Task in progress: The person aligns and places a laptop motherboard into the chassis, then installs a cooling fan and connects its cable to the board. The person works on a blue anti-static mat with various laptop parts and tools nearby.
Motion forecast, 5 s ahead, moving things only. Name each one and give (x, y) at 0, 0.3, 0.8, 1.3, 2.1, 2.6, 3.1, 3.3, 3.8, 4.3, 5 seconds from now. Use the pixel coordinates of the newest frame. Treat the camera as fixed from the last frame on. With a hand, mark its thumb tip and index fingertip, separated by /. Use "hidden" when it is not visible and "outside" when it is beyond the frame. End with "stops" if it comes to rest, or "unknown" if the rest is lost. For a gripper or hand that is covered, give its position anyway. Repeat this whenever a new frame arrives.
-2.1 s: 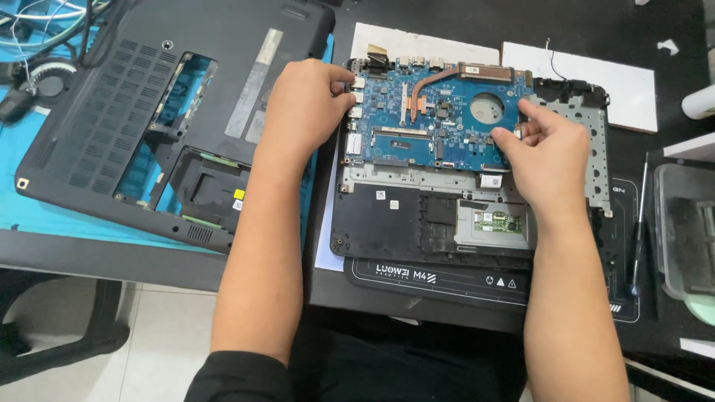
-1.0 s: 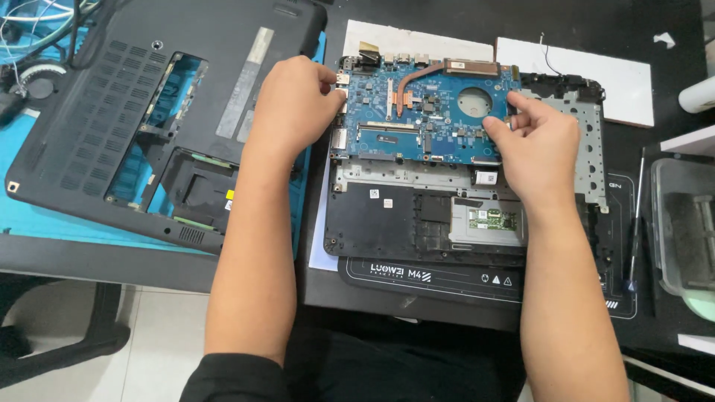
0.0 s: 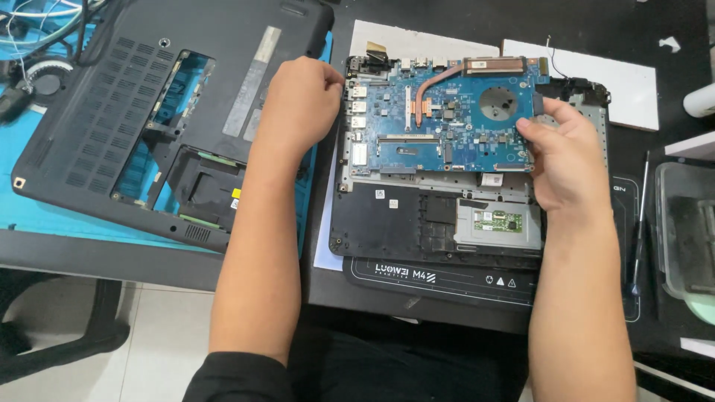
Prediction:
left hand: (332, 83)/(340, 79) (338, 85)/(342, 83) (349, 94)/(343, 80) (350, 94)/(343, 76) (349, 96)/(343, 77) (350, 96)/(350, 66) (352, 99)/(352, 72) (354, 95)/(345, 66) (412, 110)/(421, 72) (423, 135)/(429, 106) (426, 122)/(430, 95)
right hand: (521, 122)/(523, 97) (524, 121)/(534, 86) (514, 122)/(527, 86) (497, 126)/(527, 87) (490, 130)/(522, 95) (488, 133)/(518, 107) (479, 142)/(512, 100) (464, 157)/(484, 113) (464, 147)/(508, 94) (464, 142)/(502, 95) (500, 129)/(531, 68)

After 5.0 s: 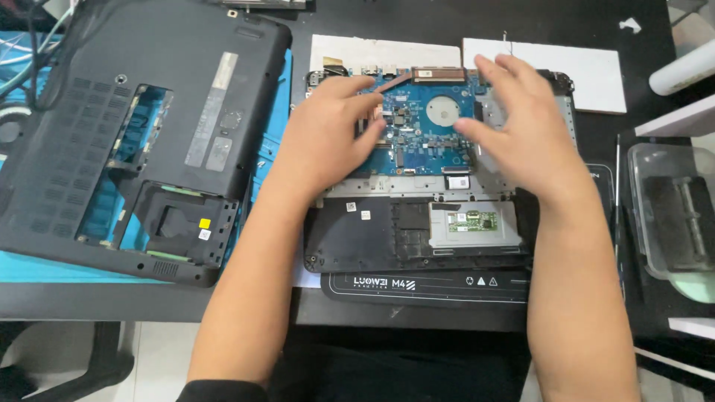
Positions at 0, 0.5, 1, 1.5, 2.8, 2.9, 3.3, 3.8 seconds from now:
black laptop bottom cover: (141, 145) (141, 145) (141, 145) (142, 145) (117, 155) (118, 152) (135, 142) (128, 152)
left hand: (382, 132)/(382, 105) (376, 122)/(366, 118) (372, 118)/(363, 97) (249, 226)/(196, 181) (201, 227)/(150, 204) (198, 226)/(142, 203) (122, 217)/(84, 208) (75, 223)/(60, 217)
right hand: (459, 129)/(481, 66) (478, 142)/(501, 139) (467, 139)/(490, 135) (463, 139)/(486, 132) (467, 108)/(474, 118) (467, 109)/(474, 119) (470, 111)/(479, 125) (465, 109)/(482, 114)

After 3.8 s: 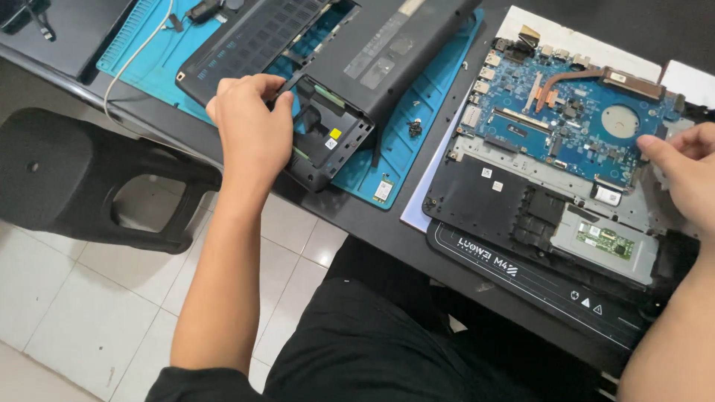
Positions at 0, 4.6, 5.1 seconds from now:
left hand: (291, 96)/(284, 86) (239, 4)/outside (247, 15)/outside

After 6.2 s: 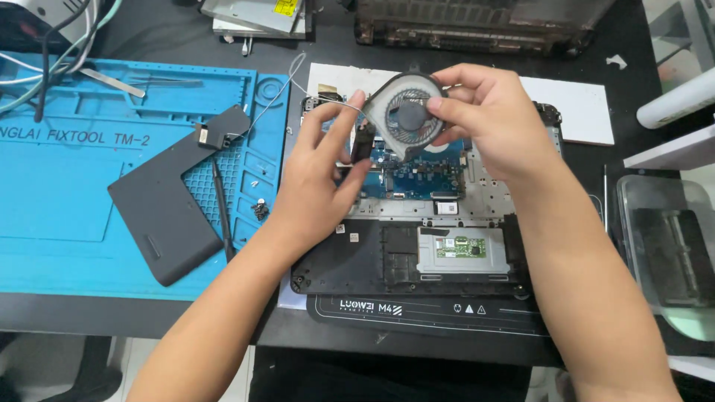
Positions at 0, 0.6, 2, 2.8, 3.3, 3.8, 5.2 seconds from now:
laptop cooling fan: (407, 114) (566, 98) (588, 91) stops
wired pair of black laptop speakers: (362, 143) (314, 120) (343, 134) (342, 189) (353, 132) (385, 168) (319, 238)
left hand: (369, 170)/(359, 95) (332, 133)/(289, 68) (339, 155)/(346, 82) (363, 202)/(368, 132) (348, 144)/(378, 115) (370, 183)/(408, 169) (308, 249)/(313, 219)
right hand: (431, 103)/(421, 87) (586, 77)/(580, 64) unknown

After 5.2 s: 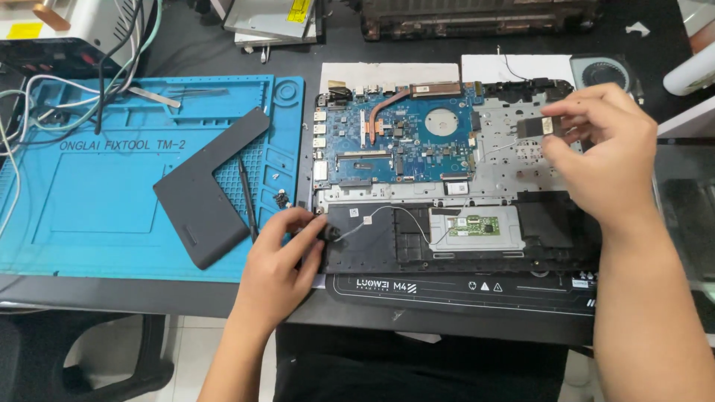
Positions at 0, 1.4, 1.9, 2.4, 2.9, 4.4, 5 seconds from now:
wired pair of black laptop speakers: (327, 233) (302, 223) (313, 223) (319, 228) stops
left hand: (318, 244)/(321, 215) (300, 234)/(305, 196) (308, 254)/(322, 232) (327, 239)/(315, 222) (315, 255)/(316, 232) (330, 238)/(310, 220) (321, 230)/(305, 222)
right hand: (546, 136)/(542, 112) (558, 123)/(556, 108) (559, 125)/(556, 111) (568, 130)/(569, 117) (560, 129)/(563, 117) (557, 132)/(560, 120) (552, 141)/(551, 126)

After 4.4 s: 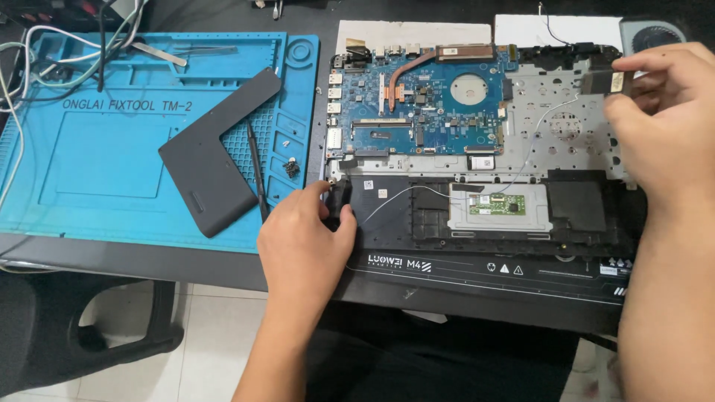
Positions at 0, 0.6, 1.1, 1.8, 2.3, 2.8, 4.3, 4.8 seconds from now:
wired pair of black laptop speakers: (337, 198) (337, 195) (331, 197) (328, 204) (332, 204) (329, 202) (334, 202) (332, 212)
left hand: (347, 210)/(326, 190) (338, 201)/(321, 193) (334, 212)/(318, 181) (333, 209)/(318, 203) (339, 208)/(317, 203) (340, 209)/(315, 189) (319, 253)/(330, 219) (317, 255)/(322, 238)
right hand: (614, 99)/(621, 84) (604, 110)/(606, 92) (599, 107)/(607, 86) (605, 107)/(608, 89) (603, 108)/(606, 90) (608, 115)/(606, 94) (486, 201)/(480, 172) (350, 268)/(345, 254)

